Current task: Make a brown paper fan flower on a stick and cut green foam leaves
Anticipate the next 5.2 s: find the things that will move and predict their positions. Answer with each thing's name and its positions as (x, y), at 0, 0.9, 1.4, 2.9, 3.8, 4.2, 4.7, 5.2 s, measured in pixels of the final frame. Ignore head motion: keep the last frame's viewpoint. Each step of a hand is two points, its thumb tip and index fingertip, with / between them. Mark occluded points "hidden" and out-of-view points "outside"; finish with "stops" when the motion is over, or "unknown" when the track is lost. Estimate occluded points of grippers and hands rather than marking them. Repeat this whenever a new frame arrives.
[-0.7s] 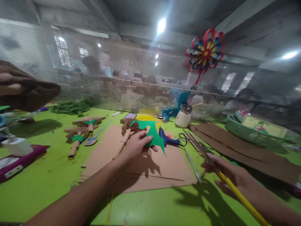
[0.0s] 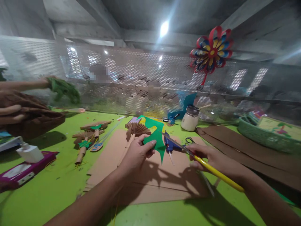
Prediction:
green foam piece: (156, 136) (157, 136) (157, 136) (158, 138) (163, 144) (162, 143) (162, 143) (156, 138)
scissors with yellow and red handles: (198, 159) (197, 164) (198, 164) (200, 169) (198, 170) (196, 169) (192, 170) (195, 161)
left hand: (158, 141)/(153, 141) (158, 141)/(154, 142) (158, 141)/(154, 143) (159, 142)/(156, 144) (164, 148)/(160, 151) (162, 147)/(160, 151) (161, 145)/(158, 149) (156, 141)/(155, 143)
right hand: (189, 164)/(184, 152) (189, 168)/(184, 162) (190, 168)/(184, 159) (195, 176)/(188, 166) (190, 178)/(186, 171) (190, 177)/(183, 168) (186, 176)/(183, 177) (188, 164)/(185, 156)

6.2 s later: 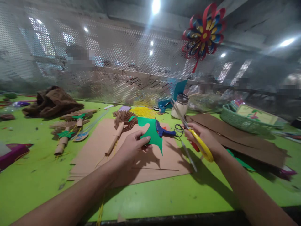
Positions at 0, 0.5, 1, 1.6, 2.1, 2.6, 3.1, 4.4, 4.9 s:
green foam piece: (152, 132) (151, 132) (173, 163) (155, 132) (157, 135) (163, 150) (156, 147) (153, 155) (155, 152)
scissors with yellow and red handles: (192, 132) (187, 136) (196, 133) (195, 134) (196, 139) (199, 139) stops
left hand: (154, 137)/(152, 139) (152, 140)/(150, 140) (150, 153)/(161, 154) (154, 141)/(150, 143) (157, 143)/(155, 142) (161, 157)/(166, 154) (148, 138)/(151, 137) (151, 187)/(154, 168) (154, 182)/(154, 166)
right hand: (183, 131)/(182, 127) (179, 137)/(181, 130) (189, 130)/(192, 126) (190, 133)/(193, 131) (195, 137)/(197, 132) (167, 148)/(160, 144) (158, 142)/(161, 147) (157, 144)/(159, 145) (158, 140)/(161, 142)

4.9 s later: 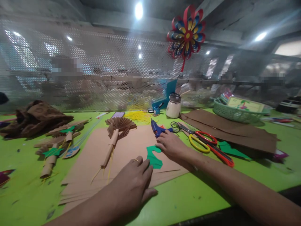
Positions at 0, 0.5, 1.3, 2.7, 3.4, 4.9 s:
silver-white pen: (189, 155) (189, 155) (201, 146) (165, 150) (164, 153) (168, 151)
left hand: (157, 189)/(155, 172) (160, 185)/(157, 168) (162, 186)/(157, 170) (161, 193)/(155, 171) (162, 193)/(155, 172) (159, 189)/(156, 170)
right hand: (156, 144)/(159, 145) (167, 138)/(165, 136) (192, 143)/(192, 143) (161, 155)/(161, 158) (160, 158)/(160, 161) (164, 155)/(163, 159)

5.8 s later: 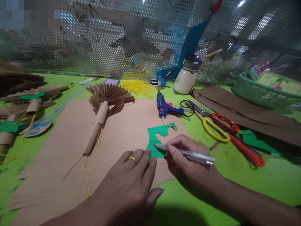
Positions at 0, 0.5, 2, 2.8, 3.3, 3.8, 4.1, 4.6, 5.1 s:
silver-white pen: (185, 154) (194, 149) (192, 163) (183, 166) (184, 150) (181, 150) (181, 152) (192, 163) (186, 148)
left hand: (158, 184)/(156, 161) (157, 184)/(155, 160) (154, 181)/(155, 162) (156, 183)/(158, 161) (158, 183)/(153, 165) (157, 182)/(153, 167) (156, 182)/(154, 168) (156, 182)/(155, 164) (157, 181)/(153, 168)
right hand: (169, 149)/(168, 153) (176, 141)/(176, 150) (171, 155)/(170, 156) (164, 159)/(161, 156) (168, 144)/(168, 148) (167, 146)/(165, 147) (166, 147)/(164, 151) (170, 154)/(170, 161) (170, 142)/(168, 145)

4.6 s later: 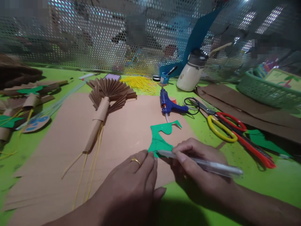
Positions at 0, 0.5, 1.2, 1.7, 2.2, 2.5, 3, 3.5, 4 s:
silver-white pen: (199, 163) (192, 147) (190, 147) (190, 149) (189, 152) (189, 153) (195, 159) (206, 175) (190, 142)
left hand: (159, 182)/(158, 164) (161, 182)/(156, 167) (160, 180)/(156, 166) (160, 181)/(155, 167) (162, 183)/(157, 168) stops
right hand: (175, 154)/(175, 160) (175, 141)/(172, 144) (173, 142)/(171, 145) (173, 144)/(171, 145) (173, 145)/(170, 147) (174, 148)/(171, 149) (177, 152)/(175, 154) (185, 165)/(183, 168) (172, 138)/(170, 144)

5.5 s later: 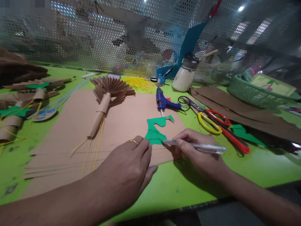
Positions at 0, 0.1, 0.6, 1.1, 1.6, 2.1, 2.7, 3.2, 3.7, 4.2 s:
silver-white pen: (194, 147) (195, 144) (175, 142) (173, 144) (173, 145) (173, 146) (176, 148) (183, 145) (190, 145) (185, 133)
right hand: (177, 142)/(177, 149) (177, 138)/(174, 142) (161, 138)/(160, 140) (157, 140)/(156, 142) (158, 139)/(157, 142) (158, 141)/(156, 143) (160, 142)/(158, 144) (168, 139)/(166, 143) (172, 136)/(171, 139) (170, 126)/(170, 132)

